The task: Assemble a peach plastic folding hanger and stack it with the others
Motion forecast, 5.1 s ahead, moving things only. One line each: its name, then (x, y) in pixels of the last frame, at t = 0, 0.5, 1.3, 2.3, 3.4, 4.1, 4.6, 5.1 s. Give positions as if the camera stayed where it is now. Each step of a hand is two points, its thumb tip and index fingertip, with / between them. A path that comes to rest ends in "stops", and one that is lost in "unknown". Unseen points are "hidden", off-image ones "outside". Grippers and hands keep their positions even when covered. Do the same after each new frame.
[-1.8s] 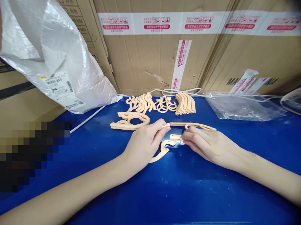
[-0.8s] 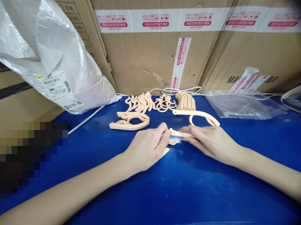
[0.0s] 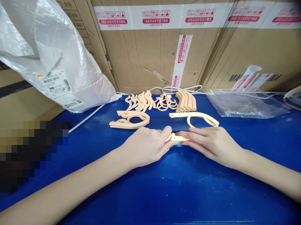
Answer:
peach plastic folding hanger body: (196, 124) (194, 125) (195, 124) (192, 128) (193, 128) (193, 128) (192, 125) (188, 126)
small curved peach hanger clip: (169, 137) (170, 140) (169, 139) hidden (170, 139) hidden hidden (126, 138)
left hand: (174, 143)/(164, 140) (172, 143)/(163, 141) (175, 144)/(162, 141) (176, 142)/(162, 143) (175, 143)/(164, 141) (174, 143)/(163, 143) (175, 141)/(167, 145) (169, 133)/(162, 137)
right hand: (187, 143)/(176, 135) (187, 143)/(177, 136) (188, 144)/(177, 137) (187, 146)/(174, 139) (187, 145)/(174, 140) (186, 145)/(174, 139) (184, 148)/(175, 139) (200, 122)/(197, 124)

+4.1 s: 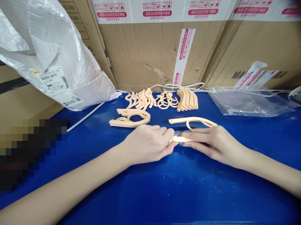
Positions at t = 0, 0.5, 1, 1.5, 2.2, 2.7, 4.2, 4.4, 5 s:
peach plastic folding hanger body: (195, 126) (194, 124) (190, 125) (191, 133) (188, 129) (188, 130) (192, 134) stops
small curved peach hanger clip: hidden hidden (126, 137) (138, 133) (159, 117) (176, 129) (183, 139) (184, 138) (188, 140)
left hand: (176, 142)/(164, 142) (176, 140)/(168, 144) (171, 132)/(163, 136) (177, 159)/(171, 154) (170, 131)/(163, 128) (166, 141)/(179, 142) (169, 150)/(187, 153) (180, 160)/(187, 153) (179, 159)/(186, 150)
right hand: (188, 144)/(176, 138) (186, 147)/(177, 138) (202, 121)/(199, 123) (195, 126)/(186, 125) (193, 125)/(184, 122) (191, 126)/(181, 122) (191, 123)/(185, 120) stops

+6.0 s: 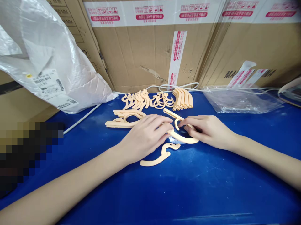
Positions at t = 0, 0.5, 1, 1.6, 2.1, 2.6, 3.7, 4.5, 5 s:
peach plastic folding hanger body: (180, 128) (178, 130) (172, 130) (164, 137) (163, 136) (161, 136) (163, 135) stops
small curved peach hanger clip: (170, 137) (164, 128) (169, 118) (168, 126) (167, 126) (167, 125) hidden hidden hidden
small curved peach hanger clip: (163, 155) (163, 155) (163, 155) (163, 155) (175, 148) (190, 124) (185, 127) (191, 131) (188, 133)
left hand: (169, 134)/(172, 130) (169, 130)/(159, 130) (171, 133)/(161, 130) (164, 132)/(168, 131) (154, 130)/(167, 128) (161, 134)/(166, 132) (175, 146)/(171, 147) (174, 141)/(173, 141) (174, 141)/(173, 141)
right hand: (188, 129)/(179, 128) (186, 131)/(177, 130) (182, 144)/(178, 134) (178, 155)/(178, 147) (187, 142)/(190, 139) (186, 120)/(182, 125) (188, 127)/(188, 135) (184, 136)/(187, 139) (185, 137)/(188, 137)

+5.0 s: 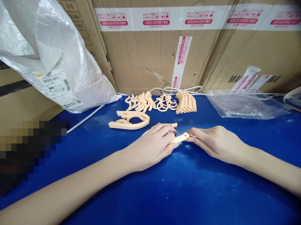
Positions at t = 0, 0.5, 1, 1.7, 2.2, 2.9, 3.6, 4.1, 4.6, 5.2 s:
peach plastic folding hanger body: (166, 136) (165, 137) (165, 137) (165, 138) (165, 139) (166, 148) (166, 151) (176, 141) (184, 147) (180, 146)
small curved peach hanger clip: hidden hidden hidden hidden hidden hidden hidden hidden (173, 142) (172, 149)
small curved peach hanger clip: (193, 136) (192, 137) (190, 137) (199, 141) (198, 143) (191, 153) (192, 168) (184, 135) (191, 148) (185, 138)
left hand: (178, 145)/(176, 144) (178, 145)/(176, 145) (178, 145)/(175, 146) (178, 147)/(178, 146) (177, 148)/(179, 146) (167, 142)/(175, 132) (172, 141)/(173, 134) (164, 136)/(177, 137) (169, 150)/(184, 133) (184, 172)/(180, 126)
right hand: (189, 141)/(191, 141) (189, 141)/(192, 141) (190, 141)/(192, 139) (190, 141)/(184, 138) (189, 144)/(183, 143) (204, 172)/(201, 174) (192, 183)/(190, 179) (193, 140)/(186, 146) (190, 134)/(185, 133) (188, 132)/(183, 132)

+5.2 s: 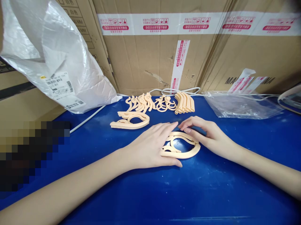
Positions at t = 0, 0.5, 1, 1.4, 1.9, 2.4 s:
peach plastic folding hanger body: (179, 145) (179, 147) (134, 110) (129, 113) (132, 118) (133, 117)
left hand: (183, 169)/(179, 126) (180, 164)/(182, 139) (135, 121)/(137, 99) (130, 122)/(130, 101) (131, 126)/(134, 107) (131, 126)/(135, 108)

